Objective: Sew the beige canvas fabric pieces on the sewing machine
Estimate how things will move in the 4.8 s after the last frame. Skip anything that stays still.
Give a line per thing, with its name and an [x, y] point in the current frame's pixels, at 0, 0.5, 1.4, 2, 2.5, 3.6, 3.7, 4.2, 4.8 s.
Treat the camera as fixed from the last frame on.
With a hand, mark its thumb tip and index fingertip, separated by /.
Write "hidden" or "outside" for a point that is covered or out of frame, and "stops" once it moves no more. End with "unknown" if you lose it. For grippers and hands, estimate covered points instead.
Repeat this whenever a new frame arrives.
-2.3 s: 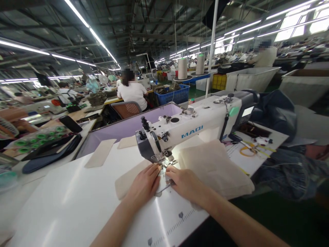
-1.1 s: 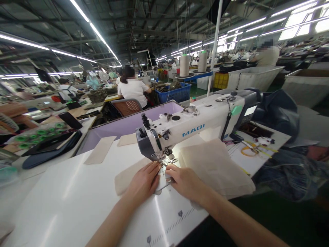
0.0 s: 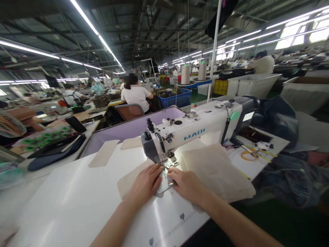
beige canvas fabric piece: [134, 179] [153, 195] [140, 205] [140, 193] [140, 193] [138, 179] [137, 177] [136, 173] [134, 188]
small metal thread snips: [171, 181] [180, 181] [176, 198] [173, 190] [173, 190] [170, 182] [170, 181] [172, 185] [173, 185]
left hand: [160, 177]/[164, 170] [144, 181]/[144, 183] [166, 193]/[169, 183] [165, 184]/[168, 173] [165, 184]/[168, 172] [162, 185]/[168, 181] [161, 181]/[167, 177] [160, 178]/[165, 170] [161, 180]/[166, 175]
right hand: [173, 184]/[167, 182] [178, 181]/[172, 178] [178, 197]/[171, 197] [173, 191]/[169, 189] [173, 190]/[170, 189] [172, 183]/[166, 182] [172, 181]/[166, 180] [175, 186]/[169, 185] [175, 186]/[169, 184]

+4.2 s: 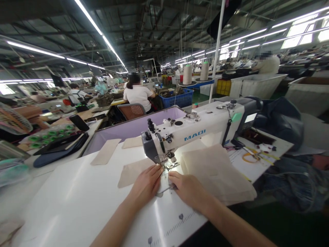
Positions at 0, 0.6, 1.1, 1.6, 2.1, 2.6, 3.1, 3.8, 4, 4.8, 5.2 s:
beige canvas fabric piece: [137, 172] [135, 186] [169, 212] [167, 195] [165, 189] [150, 171] [144, 164] stops
beige canvas fabric piece: hidden hidden hidden hidden [215, 172] [215, 172] [215, 172] [215, 173] [215, 173] [194, 188] [166, 211]
small metal thread snips: [172, 185] [173, 184] [175, 192] [172, 181] [193, 181] [201, 187] [210, 193] [206, 192] [203, 195] [194, 222] [199, 232]
left hand: [160, 178]/[165, 170] [161, 180]/[166, 175] [166, 192]/[172, 182] [163, 183]/[166, 175] [160, 182]/[164, 172] [161, 190]/[161, 175] [179, 199]/[176, 203] [187, 194]/[192, 194] [189, 195]/[193, 198] [174, 225]/[184, 217] [141, 244]/[153, 232]
right hand: [175, 186]/[169, 185] [175, 186]/[169, 183] [177, 191]/[171, 190] [173, 182]/[171, 181] [193, 184]/[193, 181] unknown

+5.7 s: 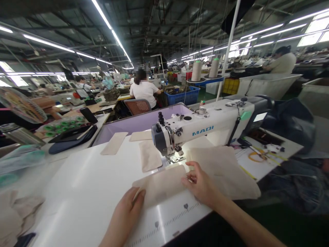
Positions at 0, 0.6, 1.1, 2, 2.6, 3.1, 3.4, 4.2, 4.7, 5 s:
beige canvas fabric piece: [150, 156] [150, 156] [150, 156] [150, 156] [150, 156] [150, 156] [149, 155] [135, 159] stops
beige canvas fabric piece: [162, 185] [158, 189] [158, 190] [159, 190] [164, 192] [164, 192] [170, 188] [166, 190] [166, 188] [162, 191]
small metal thread snips: [191, 179] [185, 178] [186, 179] [186, 178] [187, 182] stops
left hand: [143, 191]/[144, 199] [142, 191]/[143, 201] [142, 190]/[142, 197] [143, 188]/[142, 196] [138, 190]/[134, 200] [137, 189]/[137, 191] [154, 176]/[156, 165] [147, 207]/[151, 193] [151, 204]/[152, 188] [133, 193]/[128, 190]
right hand: [183, 179]/[185, 166] [181, 180]/[178, 181] [182, 180]/[183, 185] [181, 177]/[182, 184] stops

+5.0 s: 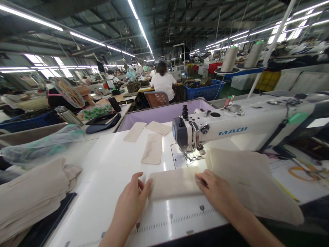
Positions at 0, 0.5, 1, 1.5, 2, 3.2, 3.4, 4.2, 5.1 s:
beige canvas fabric piece: [175, 183] [174, 183] [175, 182] [179, 179] [180, 167] [177, 162] [177, 162] [178, 156] [173, 147]
small metal thread snips: [202, 181] [202, 181] [201, 181] [200, 183] [196, 189] [190, 179] [190, 180] [191, 177] [193, 176]
left hand: [150, 180]/[145, 175] [153, 177]/[151, 173] [152, 178]/[152, 174] [167, 181]/[171, 175] [182, 166]/[181, 155] [178, 154]/[180, 153] [178, 152]/[177, 154] [186, 182]/[191, 171] [184, 169]/[187, 158]
right hand: [200, 181]/[196, 180] [200, 181]/[196, 180] [201, 182]/[196, 180] [204, 182]/[199, 183] [199, 189]/[192, 184] [191, 178]/[190, 176] [191, 179]/[190, 178] [193, 179]/[188, 174] [196, 176]/[189, 171]

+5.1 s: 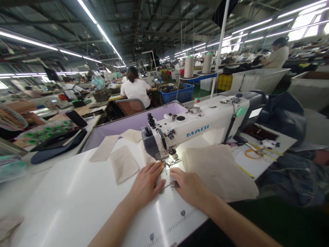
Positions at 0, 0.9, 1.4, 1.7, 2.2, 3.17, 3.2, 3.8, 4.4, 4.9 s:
beige canvas fabric piece: [150, 158] [141, 193] [142, 191] [140, 184] [135, 175] [153, 203] [155, 198] [152, 196] [139, 190] [139, 188]
small metal thread snips: [174, 184] [175, 184] [176, 188] [173, 182] [171, 176] [184, 177] [184, 176] [177, 180] [173, 182] [172, 181]
left hand: [164, 179]/[165, 166] [170, 198]/[175, 186] [169, 198]/[174, 183] [166, 191]/[170, 179] [163, 177]/[165, 168] [148, 176]/[148, 177] [146, 178]/[144, 180] [147, 188]/[146, 188] [167, 179]/[169, 169] [166, 179]/[169, 169]
right hand: [176, 183]/[170, 180] [177, 185]/[171, 182] [178, 187]/[174, 186] [176, 182]/[173, 181] [174, 177]/[172, 176] [183, 178]/[177, 171] [184, 178]/[177, 171] [175, 189]/[171, 170] [173, 180]/[169, 181] [173, 180]/[168, 181]

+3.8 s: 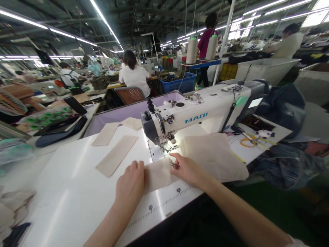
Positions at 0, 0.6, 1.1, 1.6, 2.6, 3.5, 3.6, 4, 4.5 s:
beige canvas fabric piece: [151, 176] [139, 171] [138, 170] [140, 168] [136, 153] [134, 153] [135, 153] [164, 188] [170, 184]
small metal thread snips: [174, 164] [170, 165] [169, 164] [172, 170] [169, 161] [172, 165] [172, 165] [183, 164] [179, 182]
left hand: [145, 170]/[145, 170] [164, 163]/[167, 155] [164, 162]/[167, 154] [164, 173]/[170, 165] [159, 158]/[165, 154] [159, 157]/[164, 152] [159, 157]/[163, 152] [164, 170]/[170, 164] [168, 179]/[176, 171]
right hand: [172, 171]/[169, 155] [170, 164]/[166, 164] [170, 163]/[166, 164] [173, 169]/[168, 168] [171, 161]/[166, 163] [173, 165]/[167, 166] [173, 165]/[168, 166] [184, 165]/[182, 166] [180, 179]/[176, 180]

